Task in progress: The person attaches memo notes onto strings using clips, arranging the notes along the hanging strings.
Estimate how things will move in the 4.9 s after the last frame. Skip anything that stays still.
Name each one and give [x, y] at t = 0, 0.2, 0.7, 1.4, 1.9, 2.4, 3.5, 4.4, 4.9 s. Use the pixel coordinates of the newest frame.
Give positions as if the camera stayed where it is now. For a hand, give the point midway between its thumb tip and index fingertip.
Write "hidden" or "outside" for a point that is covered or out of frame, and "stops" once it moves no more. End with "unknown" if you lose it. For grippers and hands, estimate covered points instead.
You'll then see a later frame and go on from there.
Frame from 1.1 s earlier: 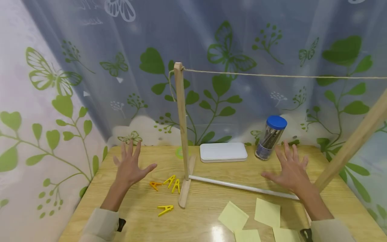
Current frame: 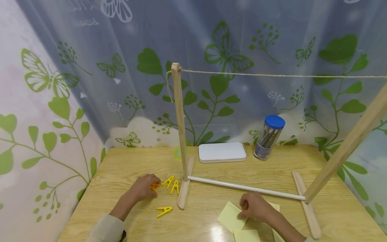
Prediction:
orange clothespin: [155, 186] [155, 186] [154, 183] [159, 147] [162, 108] [176, 81] [193, 72] [196, 72] [196, 74]
yellow memo note: [232, 217] [231, 217] [230, 216] [222, 173] [215, 141] [207, 111] [197, 91] stops
left hand: [161, 186] [161, 187] [159, 182] [166, 148] [166, 107] [177, 75] [192, 65] [196, 65] [184, 65]
right hand: [237, 208] [236, 210] [235, 210] [228, 178] [219, 149] [213, 120] [200, 101] [201, 102] [202, 105]

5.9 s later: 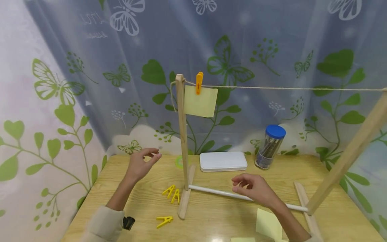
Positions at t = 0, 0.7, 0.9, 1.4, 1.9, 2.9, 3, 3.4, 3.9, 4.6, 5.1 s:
yellow clothespin: [169, 190] [169, 190] [171, 189] [170, 189] [163, 178] [173, 140] [180, 136] [205, 108] [227, 81] [233, 80] [235, 86]
yellow memo note: [243, 240] [243, 240] [240, 240] [240, 240] [239, 236] [233, 179] [232, 170] [235, 139] [235, 117] [236, 107] [236, 105]
left hand: [162, 151] [169, 187] [169, 188] [169, 190] [164, 177] [173, 137] [178, 134] [202, 104] [225, 76] [235, 74] [237, 80]
right hand: [231, 181] [238, 231] [238, 234] [237, 235] [240, 230] [241, 181] [239, 174] [238, 147] [236, 128] [236, 119] [235, 117]

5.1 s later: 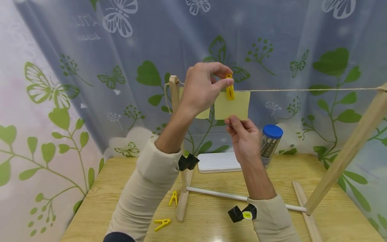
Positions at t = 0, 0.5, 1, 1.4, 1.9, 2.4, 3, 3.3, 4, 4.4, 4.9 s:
yellow clothespin: [174, 198] [174, 198] [174, 198] [174, 198] [174, 198] [174, 198] [174, 198] [172, 199] [169, 197] [165, 191] [169, 175]
yellow memo note: [232, 106] [230, 107] [227, 110] stops
yellow memo note: [266, 224] [266, 224] [266, 224] [266, 224] [266, 224] [266, 224] [265, 225] [265, 225] [264, 231] [263, 224] [258, 201]
left hand: [231, 81] [232, 81] [232, 80] [226, 76] [191, 129] [168, 177] [172, 197] [169, 196] [168, 197] [167, 187] [170, 172]
right hand: [231, 118] [229, 120] [228, 120] [229, 120] [238, 139] [246, 182] [259, 211] [262, 214] [261, 212] [262, 205] [263, 186]

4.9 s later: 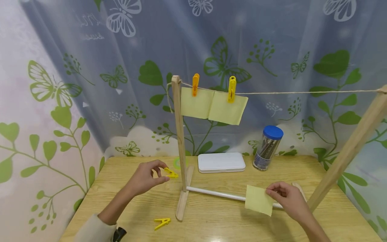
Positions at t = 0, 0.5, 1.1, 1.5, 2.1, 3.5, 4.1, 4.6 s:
yellow clothespin: [171, 173] [196, 151] [243, 107] [259, 89] [265, 90] [267, 92] stops
yellow memo note: [259, 200] [257, 169] [261, 136] [263, 127] [266, 119] [266, 115] stops
left hand: [170, 171] [196, 147] [240, 106] [259, 88] [265, 88] [271, 85] [241, 84] [188, 153]
right hand: [263, 186] [264, 164] [268, 140] [269, 131] [272, 124] [271, 120] [271, 123] [272, 148]

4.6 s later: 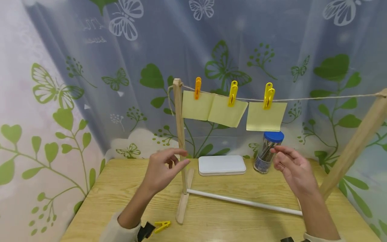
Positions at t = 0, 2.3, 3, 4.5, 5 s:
yellow clothespin: [163, 226] [161, 213] [167, 196] [263, 129] [299, 98]
yellow memo note: hidden hidden [275, 212] [288, 156] [304, 133]
left hand: [188, 156] [158, 211] [164, 195] [253, 128] [301, 96]

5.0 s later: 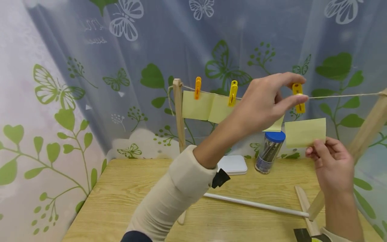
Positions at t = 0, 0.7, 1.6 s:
yellow clothespin: [299, 97] [313, 92] [310, 99]
yellow memo note: [305, 133] [306, 120] [309, 119]
left hand: [301, 95] [316, 88] [314, 96]
right hand: [311, 141] [309, 127] [310, 125]

